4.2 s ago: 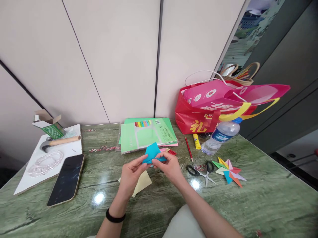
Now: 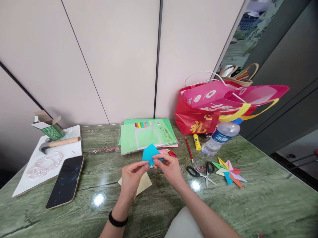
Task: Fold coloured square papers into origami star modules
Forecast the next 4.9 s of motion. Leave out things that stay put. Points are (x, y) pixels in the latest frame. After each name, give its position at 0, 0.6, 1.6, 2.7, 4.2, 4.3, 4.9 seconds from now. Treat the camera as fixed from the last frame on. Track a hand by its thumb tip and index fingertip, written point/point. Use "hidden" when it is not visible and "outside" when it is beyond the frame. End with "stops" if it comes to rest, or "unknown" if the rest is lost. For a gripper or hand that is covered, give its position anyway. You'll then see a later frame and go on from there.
blue origami paper: (151, 155) (150, 155) (155, 157) (154, 163) (146, 172) (147, 173) (149, 173)
left hand: (150, 166)/(149, 163) (151, 166)/(149, 162) (151, 166)/(150, 158) (150, 164)/(151, 169) (148, 163)/(149, 164) (149, 164)/(150, 166) (152, 167)/(152, 167)
right hand: (154, 159)/(153, 158) (154, 162)/(154, 158) (153, 164)/(157, 149) (153, 163)/(154, 157) (150, 168)/(147, 163) (150, 168)/(147, 162) (150, 168)/(149, 165)

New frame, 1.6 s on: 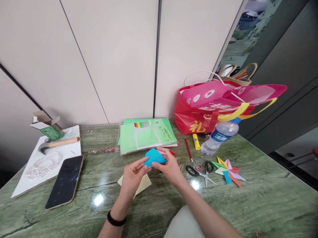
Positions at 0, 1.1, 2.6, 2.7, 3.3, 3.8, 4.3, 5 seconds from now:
blue origami paper: (155, 157) (153, 163) (146, 172) (146, 173) (149, 173) (149, 174) (149, 173) (150, 176)
left hand: (150, 166)/(149, 158) (150, 164)/(151, 169) (147, 163)/(149, 164) (148, 164)/(150, 166) (152, 167)/(152, 167) (153, 169)/(151, 168) (153, 171)/(151, 169) (153, 174)/(151, 173)
right hand: (152, 164)/(156, 149) (152, 163)/(154, 157) (149, 168)/(146, 163) (149, 168)/(147, 162) (149, 168)/(149, 165) (149, 168)/(150, 165) stops

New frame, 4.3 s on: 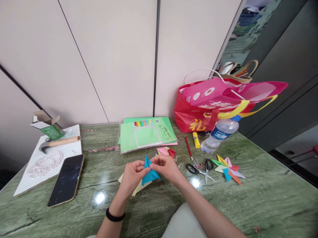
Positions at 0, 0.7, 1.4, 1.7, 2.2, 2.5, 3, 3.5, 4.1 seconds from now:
blue origami paper: (149, 171) (150, 174) (151, 174) (151, 171) (151, 177) (152, 178) (153, 178) (152, 182) (153, 184)
left hand: (153, 169)/(151, 167) (153, 172)/(152, 171) (152, 171)/(152, 171) (149, 172)/(153, 172) (154, 174)/(154, 173) (155, 175)/(155, 175) (157, 176)/(156, 175) (156, 179)/(153, 180) (157, 181)/(154, 181)
right hand: (149, 166)/(150, 164) (148, 166)/(150, 166) (151, 165)/(148, 163) (154, 164)/(148, 162) (150, 163)/(149, 164) (150, 162)/(150, 165) (152, 159)/(150, 161) (152, 167)/(151, 163) (153, 169)/(151, 165)

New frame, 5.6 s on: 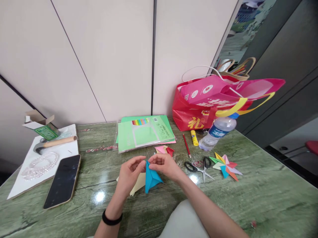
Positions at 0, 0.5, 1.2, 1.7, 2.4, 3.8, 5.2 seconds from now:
blue origami paper: (151, 177) (153, 176) (154, 176) (154, 176) (148, 172) (144, 172) (146, 171)
left hand: (147, 163)/(147, 159) (148, 165)/(148, 165) (148, 164)/(148, 164) (150, 163)/(148, 165) (144, 159)/(143, 162) (143, 159)/(141, 169) (147, 162)/(147, 162)
right hand: (149, 167)/(149, 163) (148, 166)/(147, 166) (148, 166)/(149, 167) (147, 165)/(148, 167) (147, 170)/(148, 165) (146, 175)/(149, 167) (148, 165)/(150, 165)

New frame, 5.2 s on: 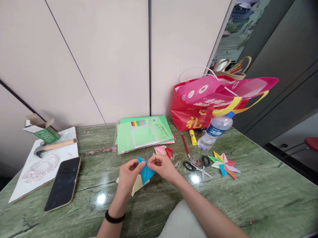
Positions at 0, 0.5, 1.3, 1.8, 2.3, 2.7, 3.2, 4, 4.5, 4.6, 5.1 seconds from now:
blue origami paper: (145, 171) (148, 175) (140, 173) (147, 173) (149, 176) (147, 172) (154, 168) (147, 172) (149, 172) (149, 171) (144, 169)
left hand: (146, 162)/(145, 162) (148, 163)/(145, 169) (140, 160)/(137, 165) (149, 166)/(148, 170) (151, 166)/(150, 171) (147, 163)/(147, 164) (150, 167)/(149, 170) (146, 165)/(145, 165) (147, 165)/(147, 167) (146, 165)/(146, 166) (146, 163)/(144, 162)
right hand: (146, 165)/(148, 166) (147, 167)/(149, 169) (147, 164)/(148, 164) (147, 163)/(147, 161) (148, 162)/(148, 161) (148, 163)/(148, 162) (155, 154)/(156, 158) (149, 159)/(147, 164) (148, 160)/(148, 164) (148, 160)/(149, 163) (146, 166)/(148, 163)

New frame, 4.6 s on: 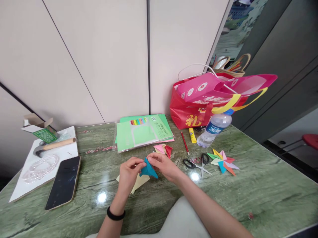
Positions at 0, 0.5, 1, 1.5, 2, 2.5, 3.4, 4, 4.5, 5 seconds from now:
blue origami paper: (148, 169) (144, 167) (145, 170) (144, 167) (145, 166) (145, 169) (145, 173) (144, 168) (141, 167) (142, 168)
left hand: (146, 163)/(146, 165) (146, 162)/(144, 160) (146, 162)/(144, 158) (144, 162)/(140, 157) (145, 161)/(143, 161) (144, 162)/(142, 162) (147, 162)/(145, 163) (146, 164)/(146, 168) (144, 164)/(147, 166) (144, 166)/(147, 168)

